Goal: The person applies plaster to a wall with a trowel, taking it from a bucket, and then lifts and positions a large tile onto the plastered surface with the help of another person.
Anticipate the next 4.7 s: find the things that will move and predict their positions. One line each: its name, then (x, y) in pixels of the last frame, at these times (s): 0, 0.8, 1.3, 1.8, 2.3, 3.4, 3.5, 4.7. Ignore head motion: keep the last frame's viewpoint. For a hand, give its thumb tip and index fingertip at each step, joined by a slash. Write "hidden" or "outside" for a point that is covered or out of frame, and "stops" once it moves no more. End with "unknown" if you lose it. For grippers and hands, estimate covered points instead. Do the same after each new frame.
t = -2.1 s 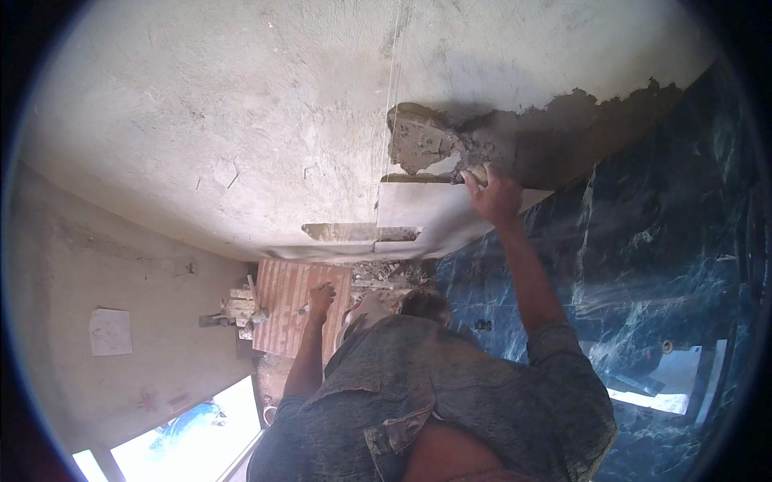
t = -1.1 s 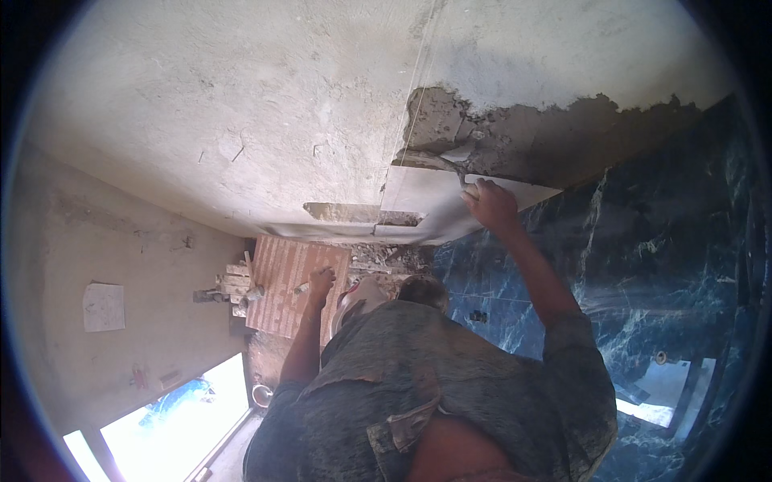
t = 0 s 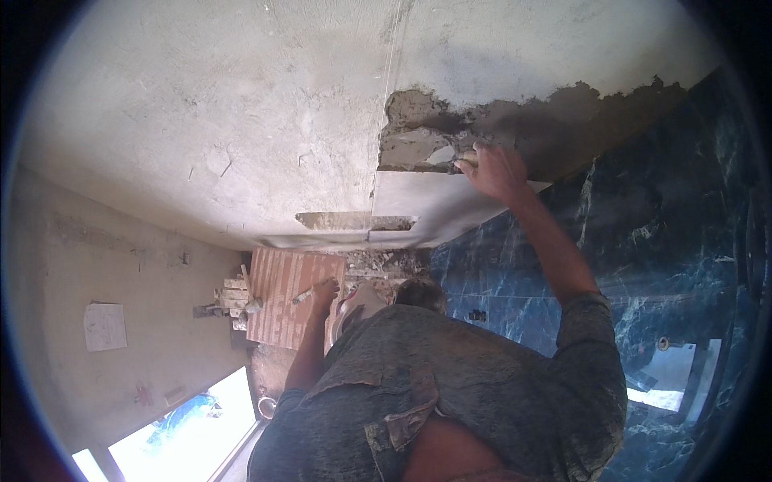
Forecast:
pointed metal trowel: (434, 148) (464, 114) (429, 163) (446, 152) (480, 127) (491, 145) stops
left hand: (334, 280)/(336, 279) (328, 280)/(330, 275) (323, 284)/(326, 279) (321, 289)/(325, 289) (327, 280)/(331, 277) (316, 296)/(320, 295) (315, 297)/(319, 296) (324, 285)/(327, 281)
right hand: (463, 166)/(481, 150) (498, 148)/(518, 134) (458, 194)/(473, 184) (469, 185)/(485, 174) (498, 169)/(517, 164) (507, 175)/(519, 163) (511, 177)/(524, 164) (506, 185)/(517, 171)

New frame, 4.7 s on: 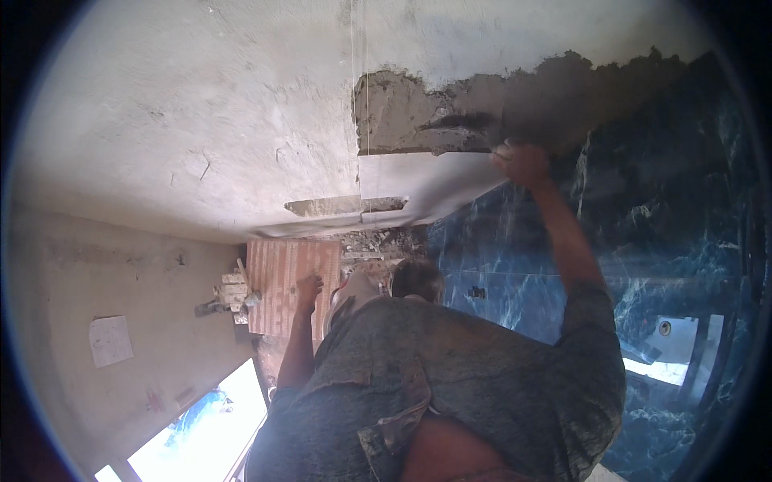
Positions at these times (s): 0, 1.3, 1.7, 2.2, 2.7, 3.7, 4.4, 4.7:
pointed metal trowel: (473, 124) (461, 143) (472, 132) (452, 144) (472, 131) (443, 128) (407, 145) (400, 144)
right hand: (494, 162)/(505, 146) (488, 168)/(498, 152) (492, 170)/(505, 155) (483, 173)/(493, 160) (488, 169)/(498, 155) (465, 163)/(478, 151) (436, 172)/(448, 159) (427, 166)/(439, 155)

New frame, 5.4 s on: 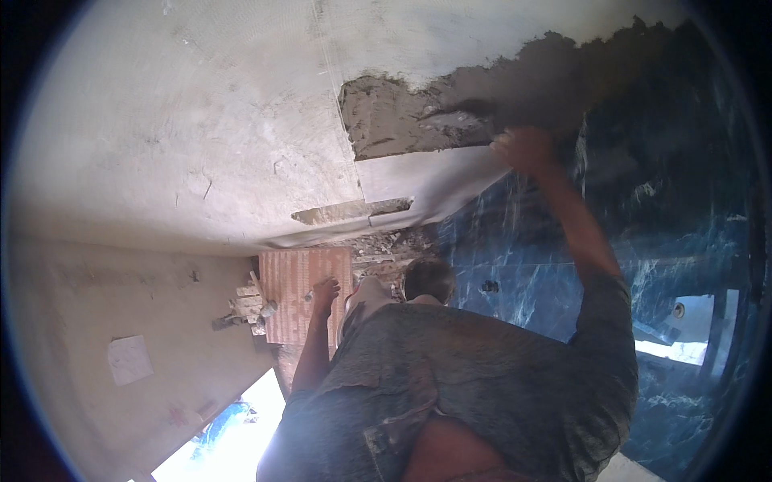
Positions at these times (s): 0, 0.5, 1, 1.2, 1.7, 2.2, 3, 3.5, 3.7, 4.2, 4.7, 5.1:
pointed metal trowel: (470, 112) (484, 224) (454, 298) (447, 298) (444, 291) (425, 294) (422, 291) (412, 286) (412, 287) (455, 291) (490, 215) (477, 136)
left hand: (333, 280)/(336, 276) (353, 272)/(353, 269) (352, 304)/(349, 299) (347, 325)/(343, 313) (350, 325)/(337, 305) (351, 323)/(340, 303) (355, 323)/(341, 304) (353, 320)/(342, 301) (354, 318)/(342, 300) (357, 313)/(348, 304) (360, 270)/(351, 262) (344, 274)/(336, 272)
right hand: (495, 152)/(506, 138) (489, 264)/(497, 261) (448, 323)/(455, 320) (441, 323)/(454, 318) (450, 312)/(455, 307) (431, 312)/(434, 310) (412, 302)/(418, 302) (404, 301)/(410, 301) (407, 302)/(414, 301) (446, 323)/(458, 318) (506, 260)/(518, 244) (514, 179)/(523, 156)

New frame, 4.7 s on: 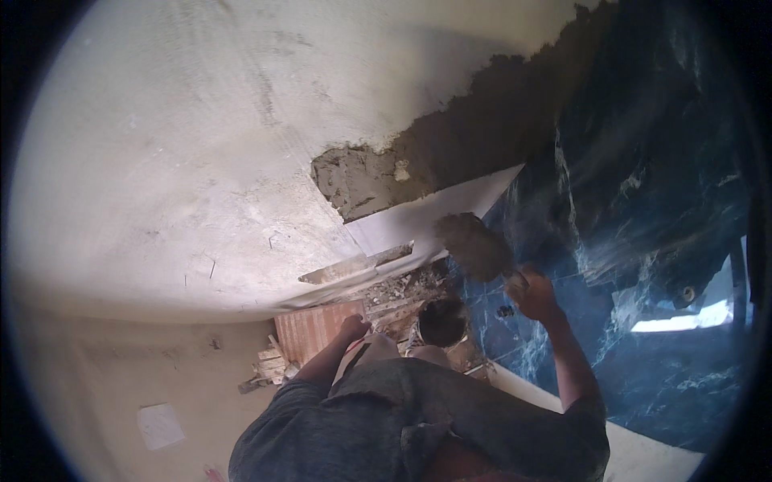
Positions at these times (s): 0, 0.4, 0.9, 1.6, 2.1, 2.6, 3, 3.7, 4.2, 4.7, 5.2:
pointed metal trowel: (481, 252) (446, 184) (417, 116) (395, 86) (482, 49) (411, 130) (391, 131) (410, 104) (447, 47) (450, 122) (415, 165)
left hand: (370, 324)/(361, 318) (357, 330)/(349, 328) (361, 326)/(358, 331) (341, 324)/(341, 325) (348, 333)/(350, 331) (337, 326)/(336, 334) (337, 324)/(336, 325) (334, 340)/(335, 345) (325, 307)/(327, 312) (320, 322)/(322, 326) (329, 332)/(331, 335)
right hand: (504, 293)/(515, 274) (491, 218)/(496, 192) (469, 117)/(482, 97) (464, 89)/(472, 65) (541, 85)/(555, 62) (462, 159)/(476, 143) (454, 136)/(470, 117) (480, 118)/(498, 96) (505, 76)/(522, 59) (496, 143)/(517, 123) (457, 186)/(472, 171)

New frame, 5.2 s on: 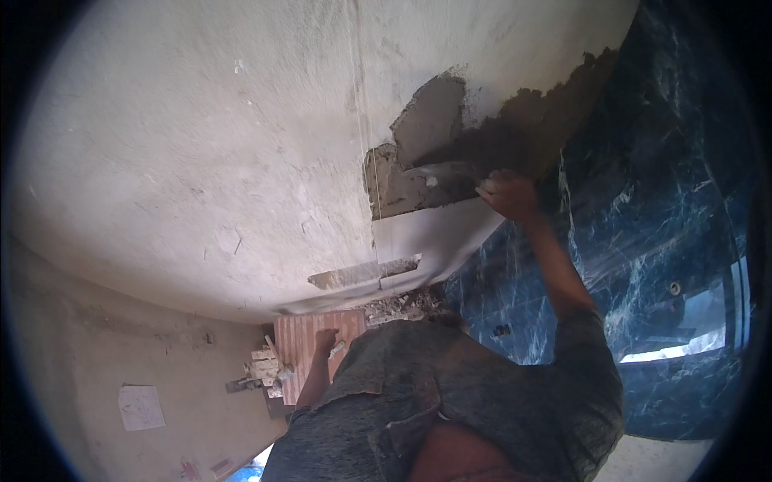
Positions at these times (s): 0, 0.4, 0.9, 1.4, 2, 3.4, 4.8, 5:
pointed metal trowel: (450, 170) (459, 152) (486, 100) (437, 153) (419, 121) (444, 131) (435, 67) (425, 117)
right hand: (482, 191)/(495, 180) (493, 167)/(507, 159) (526, 135)/(542, 126) (483, 177)/(497, 165) (463, 131)/(479, 113) (491, 147)/(505, 135) (484, 99)/(494, 86) (450, 162)/(459, 160)

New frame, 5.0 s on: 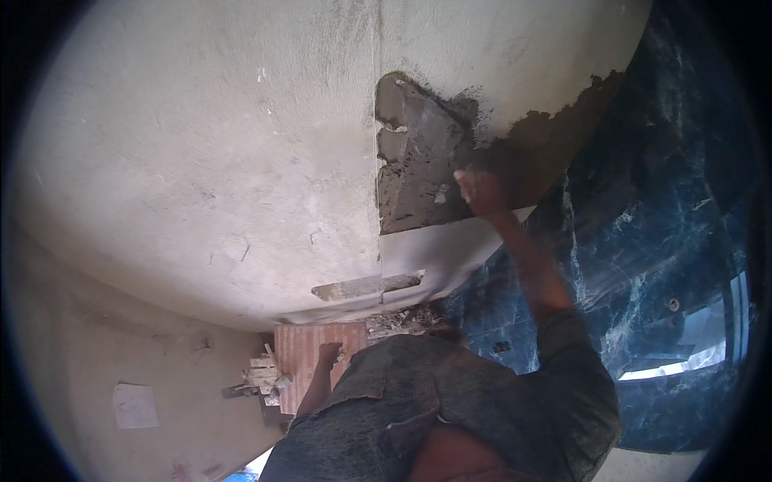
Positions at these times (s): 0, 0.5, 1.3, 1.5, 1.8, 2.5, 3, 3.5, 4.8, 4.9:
pointed metal trowel: (434, 135) (415, 162) (399, 182) (413, 181) (435, 184) (481, 276) (469, 354) (461, 366) (417, 318) (404, 323)
round black plaster bucket: (445, 336) (445, 336) (445, 336) (445, 336) (445, 336) (445, 336) (445, 336) (447, 340) (433, 298) (424, 301)
left hand: (341, 341)/(342, 345) (337, 333)/(337, 336) (323, 349)/(323, 351) (324, 333)/(323, 335) (318, 365)/(319, 366) (356, 351)/(352, 357) (403, 364)/(397, 364) (421, 361)/(420, 360) (400, 331)/(403, 327) (391, 336)/(394, 332)
right hand: (457, 180)/(466, 178) (439, 201)/(451, 197) (410, 207)/(417, 209) (427, 208)/(439, 206) (447, 216)/(457, 210) (480, 311)/(482, 303) (463, 378)/(471, 375) (461, 386)/(468, 385) (437, 328)/(436, 324) (423, 332)/(422, 327)

